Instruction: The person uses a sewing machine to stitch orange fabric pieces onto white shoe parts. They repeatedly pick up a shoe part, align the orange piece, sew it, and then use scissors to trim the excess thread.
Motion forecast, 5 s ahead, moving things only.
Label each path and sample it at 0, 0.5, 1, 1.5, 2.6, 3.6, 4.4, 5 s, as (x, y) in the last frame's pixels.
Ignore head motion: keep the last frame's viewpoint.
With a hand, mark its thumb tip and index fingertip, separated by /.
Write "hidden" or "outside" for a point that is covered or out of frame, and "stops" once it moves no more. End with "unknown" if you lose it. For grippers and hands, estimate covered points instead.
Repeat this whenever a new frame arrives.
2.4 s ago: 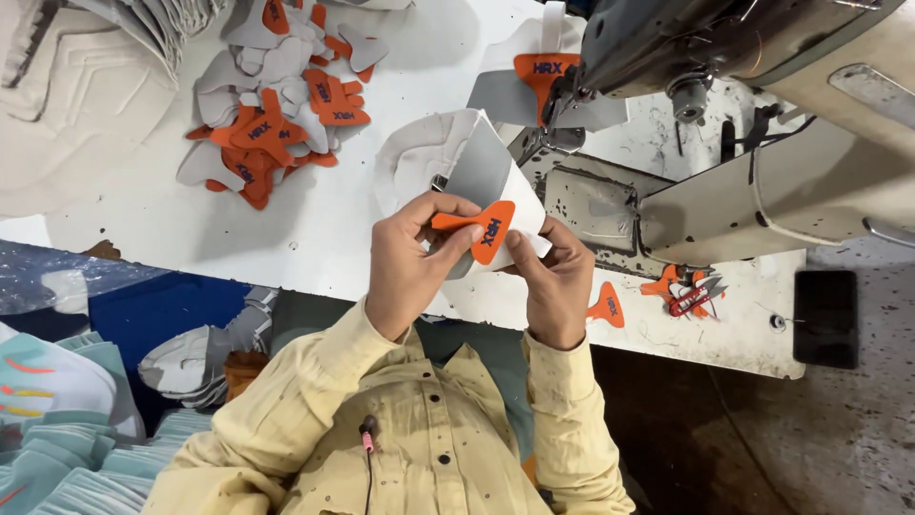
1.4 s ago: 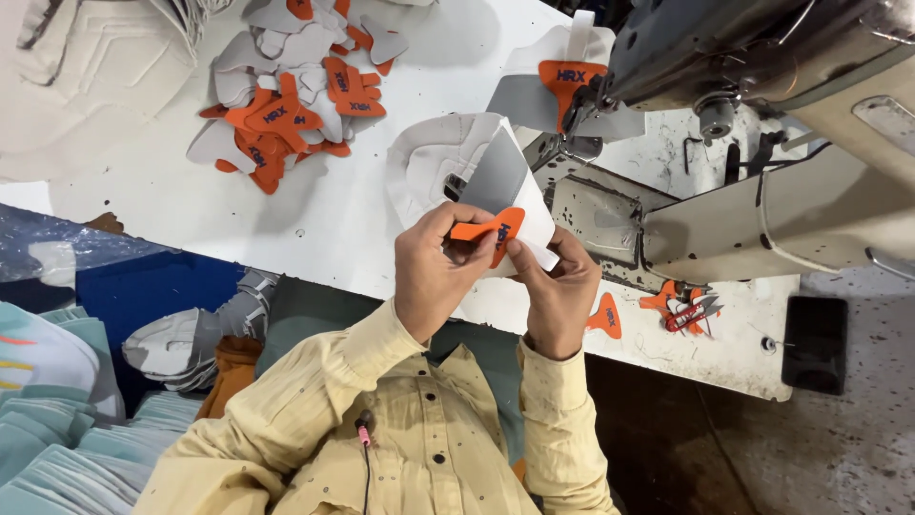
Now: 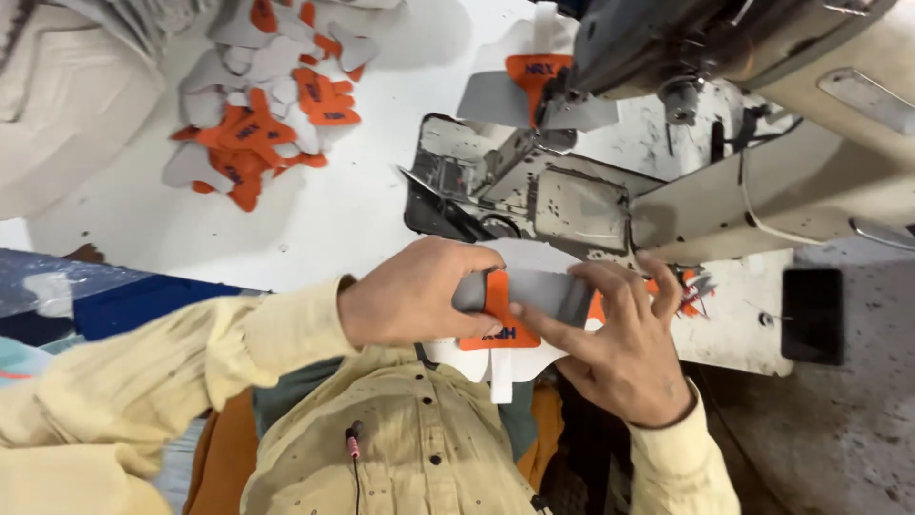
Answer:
white and grey shoe upper with orange patch: (535, 86) (535, 86) (535, 86) (535, 86) (535, 86) (535, 86) (476, 73) (447, 93)
white and grey shoe upper: (518, 300) (550, 231) (538, 172) (552, 169) (549, 135) (517, 134) (521, 163) (522, 153)
orange HRX patch: (499, 322) (536, 222) (532, 158) (539, 156) (539, 106) (518, 98) (521, 142) (524, 130)
left hand: (495, 329)/(496, 288) (526, 235)/(522, 180) (521, 172)/(508, 112) (528, 159)/(518, 98) (529, 92)/(582, 56) (504, 108)/(513, 60) (512, 160)/(480, 112) (523, 151)/(483, 130)
right hand: (562, 343)/(515, 302) (583, 275)/(553, 213) (593, 205)/(544, 141) (598, 208)/(569, 151) (552, 186)/(564, 134) (595, 167)/(571, 121) (606, 121)/(603, 111) (559, 90)/(564, 61)

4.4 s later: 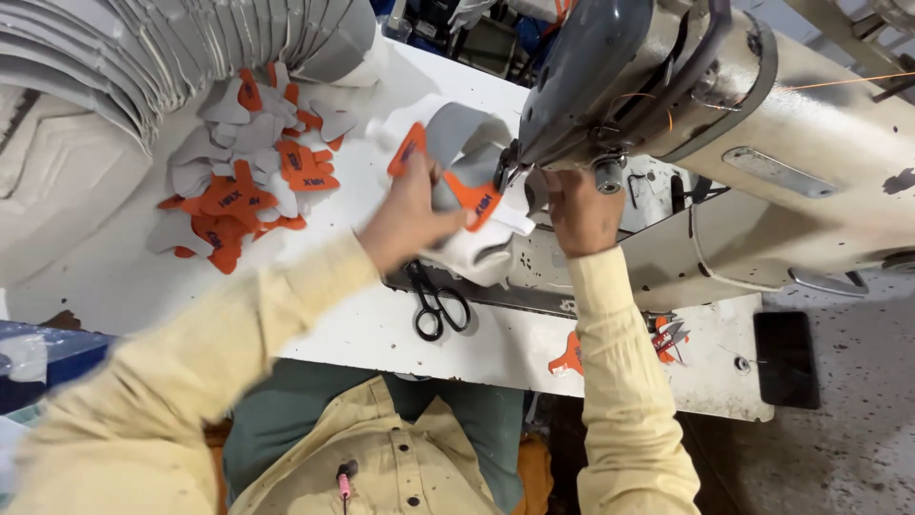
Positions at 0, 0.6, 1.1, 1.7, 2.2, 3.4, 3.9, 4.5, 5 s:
white and grey shoe upper with orange patch: (432, 143) (409, 158) (409, 159) (413, 172) (404, 184) hidden hidden hidden hidden
orange HRX patch: (476, 200) (478, 190) (479, 188) (482, 200) (482, 200) (472, 180) (473, 174) (468, 160) (465, 169)
black scissors: (432, 298) (432, 298) (432, 298) (422, 317) (437, 266) (434, 301) stops
left hand: (470, 215)/(440, 172) (479, 207)/(443, 189) (484, 203)/(441, 189) (391, 222)/(353, 198) (386, 213)/(370, 196) (471, 183)/(474, 181) (480, 190)/(478, 174) (479, 176)/(464, 168) (427, 185)/(422, 177)
right hand: (555, 177)/(551, 169) (513, 149)/(516, 125) (515, 282)/(515, 270) (427, 354)/(429, 330) (418, 297)/(428, 291) (488, 265)/(494, 239) (489, 268)/(492, 234) (525, 233)/(519, 198) (522, 230)/(518, 200)

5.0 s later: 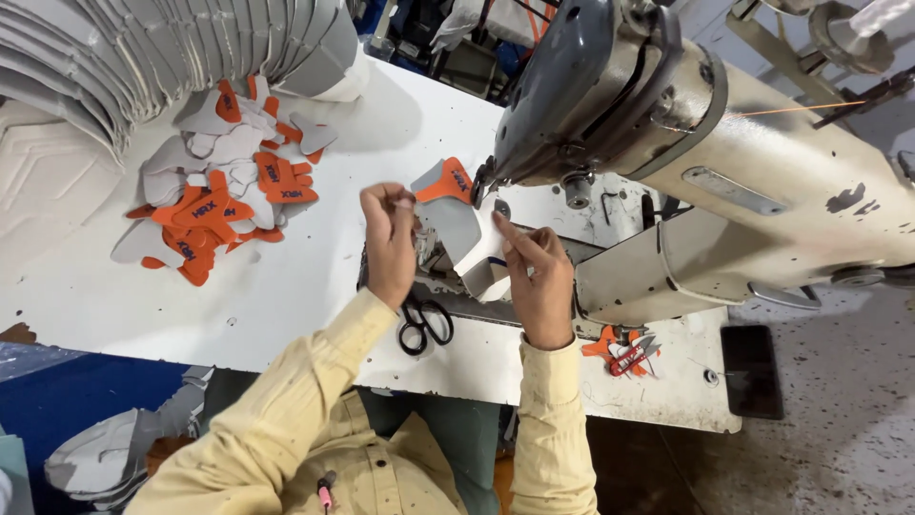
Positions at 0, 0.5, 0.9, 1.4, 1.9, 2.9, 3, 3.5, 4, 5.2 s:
white and grey shoe upper: (460, 226) (470, 221) (464, 222) (470, 214) (476, 203) (481, 186) stops
orange HRX patch: (449, 183) (459, 217) (456, 217) (472, 210) (469, 189) (484, 171) stops
white and grey shoe upper: (50, 172) (50, 172) (50, 172) (50, 172) (50, 172) (50, 172) (50, 172) (5, 228) (434, 271) (420, 254)
left hand: (413, 198)/(408, 191) (430, 242)/(433, 224) (436, 262)/(446, 229) (468, 262)/(469, 221) (436, 215)/(451, 192) (420, 219)/(428, 178) (345, 217)/(327, 179) outside (341, 238)/(329, 222) (448, 319)/(434, 317)
right hand: (505, 243)/(500, 214) (498, 257)/(504, 218) (512, 241)/(493, 215) (524, 207)/(504, 187) (518, 222)/(502, 203) (613, 321)/(626, 289) (533, 332)/(526, 318) (421, 360)/(399, 351) (492, 338)/(500, 328) (481, 322)/(473, 304)

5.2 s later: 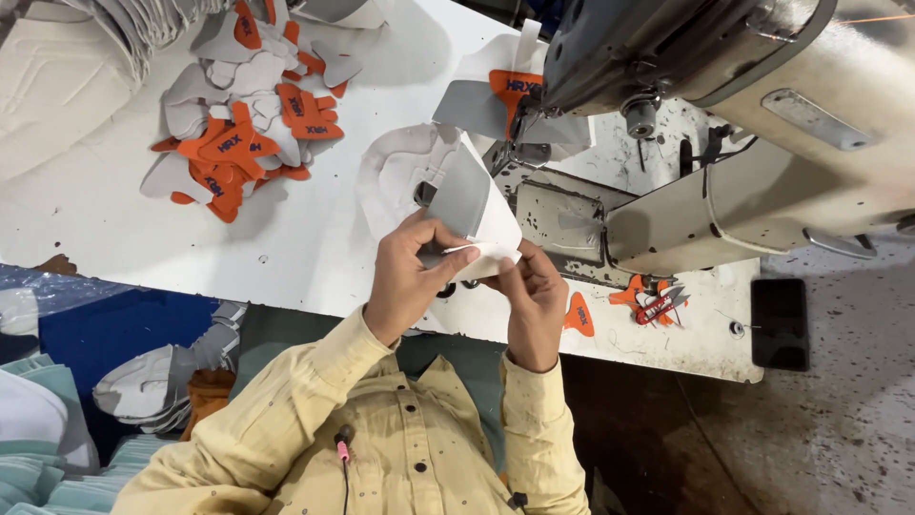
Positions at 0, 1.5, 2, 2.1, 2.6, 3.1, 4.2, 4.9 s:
white and grey shoe upper: (440, 193) (455, 213) (449, 206) (449, 202) (447, 200) (445, 197) (428, 206) (518, 320)
orange HRX patch: (307, 113) (307, 113) (317, 146) (342, 192) (435, 243) (471, 234) (428, 248) (508, 321)
left hand: (476, 252)/(461, 251) (383, 157)/(364, 146) (324, 161)/(312, 149) (342, 200)/(338, 192) (425, 246)/(423, 237) (465, 238)/(460, 239) (422, 250)/(414, 229) (505, 324)/(506, 278)
right hand: (509, 258)/(500, 240) (495, 250)/(497, 240) (499, 246)/(499, 240) (499, 246)/(498, 242) (499, 243)/(497, 241) (500, 244)/(498, 237) (463, 270)/(471, 241) (569, 352)/(515, 302)

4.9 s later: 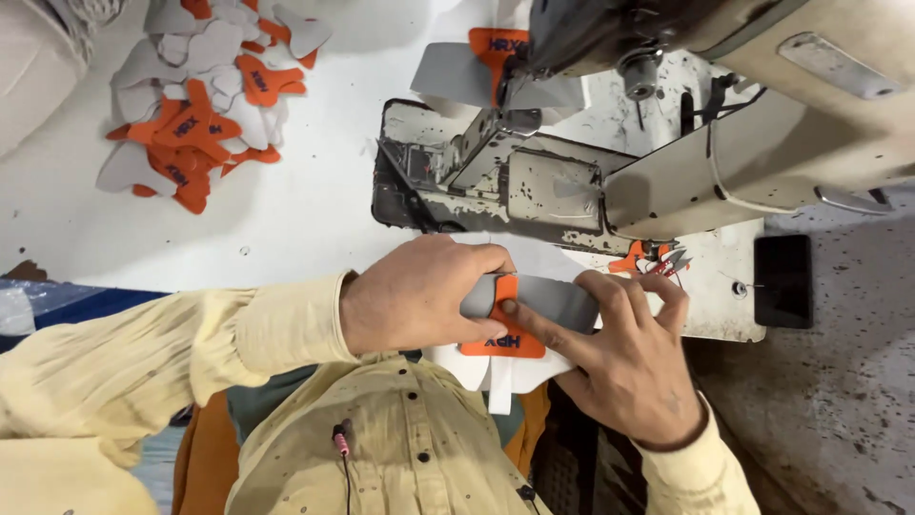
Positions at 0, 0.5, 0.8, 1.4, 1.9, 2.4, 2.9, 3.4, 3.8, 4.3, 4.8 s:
white and grey shoe upper: (493, 72) (493, 72) (493, 72) (493, 72) (493, 72) (493, 72) (493, 72) (493, 72) (493, 72) (493, 72) (400, 68)
orange HRX patch: (499, 50) (499, 50) (499, 50) (499, 50) (499, 50) (499, 50) (499, 50) (499, 50) (499, 50) (499, 50) (391, 102)
white and grey shoe upper: (515, 315) (503, 171) (505, 152) (518, 149) (515, 140) (520, 127) (516, 123) (484, 122) (474, 124) (476, 127) (489, 135)
orange HRX patch: (502, 328) (497, 166) (498, 145) (507, 139) (504, 125) (504, 100) (499, 87) (490, 79) (485, 84) (483, 84) (487, 124)
left hand: (498, 332)/(499, 282) (491, 160)/(488, 97) (493, 146)/(488, 82) (493, 145)/(486, 85) (489, 115)/(497, 53) (502, 78)/(567, 22) (502, 78)/(574, 26) (475, 84)/(489, 30) (474, 88)/(478, 24) (476, 92)/(467, 27) (483, 148)/(440, 112)
right hand: (567, 355)/(509, 308) (550, 218)/(516, 154) (558, 193)/(526, 135) (572, 194)/(547, 140) (559, 191)/(538, 145) (522, 188)/(524, 123) (519, 174)/(528, 113) (552, 170)/(534, 110) (562, 163)/(535, 106) (569, 161)/(536, 103) (569, 100)/(557, 84)

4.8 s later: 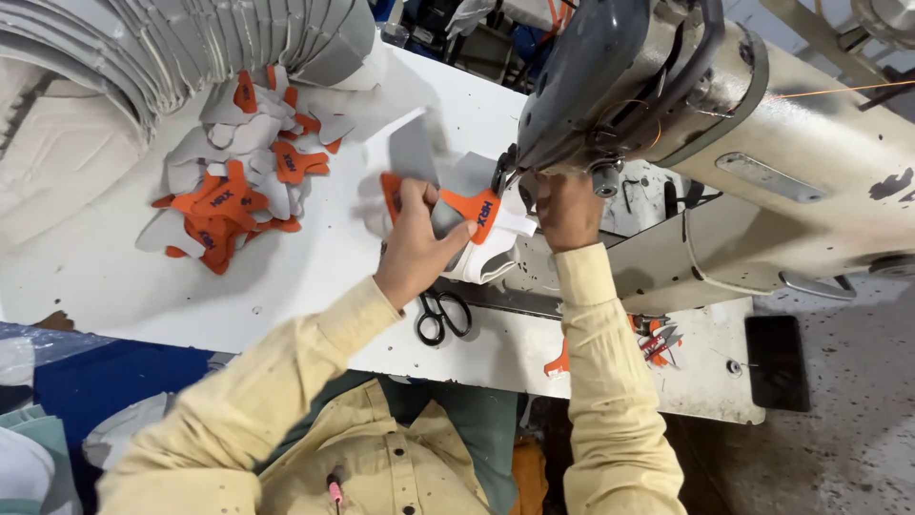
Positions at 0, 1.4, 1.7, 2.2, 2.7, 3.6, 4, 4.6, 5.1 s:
white and grey shoe upper: (403, 169) (400, 195) (406, 189) (404, 182) (388, 177) hidden hidden hidden hidden
orange HRX patch: (395, 193) (403, 215) (399, 205) (399, 206) (394, 186) hidden hidden hidden hidden
orange HRX patch: (476, 210) (474, 210) (474, 210) (474, 210) (474, 210) (470, 190) (468, 169) (465, 175) (459, 178)
black scissors: (439, 312) (420, 319) (427, 331) (433, 289) (419, 304) (425, 310) stops
left hand: (473, 229)/(436, 200) (391, 258)/(356, 240) (378, 212)/(370, 200) (378, 205)/(369, 192) (361, 191)/(350, 172) (477, 201)/(479, 187) (480, 182)/(477, 170) (437, 183)/(442, 185) (436, 185)/(434, 173)
right hand: (549, 187)/(538, 174) (423, 350)/(432, 314) (420, 362)/(424, 348) (411, 319)/(425, 307) (405, 325)/(413, 316) (489, 276)/(490, 246) (511, 261)/(500, 222) (512, 258)/(501, 219) (510, 259)/(513, 225)

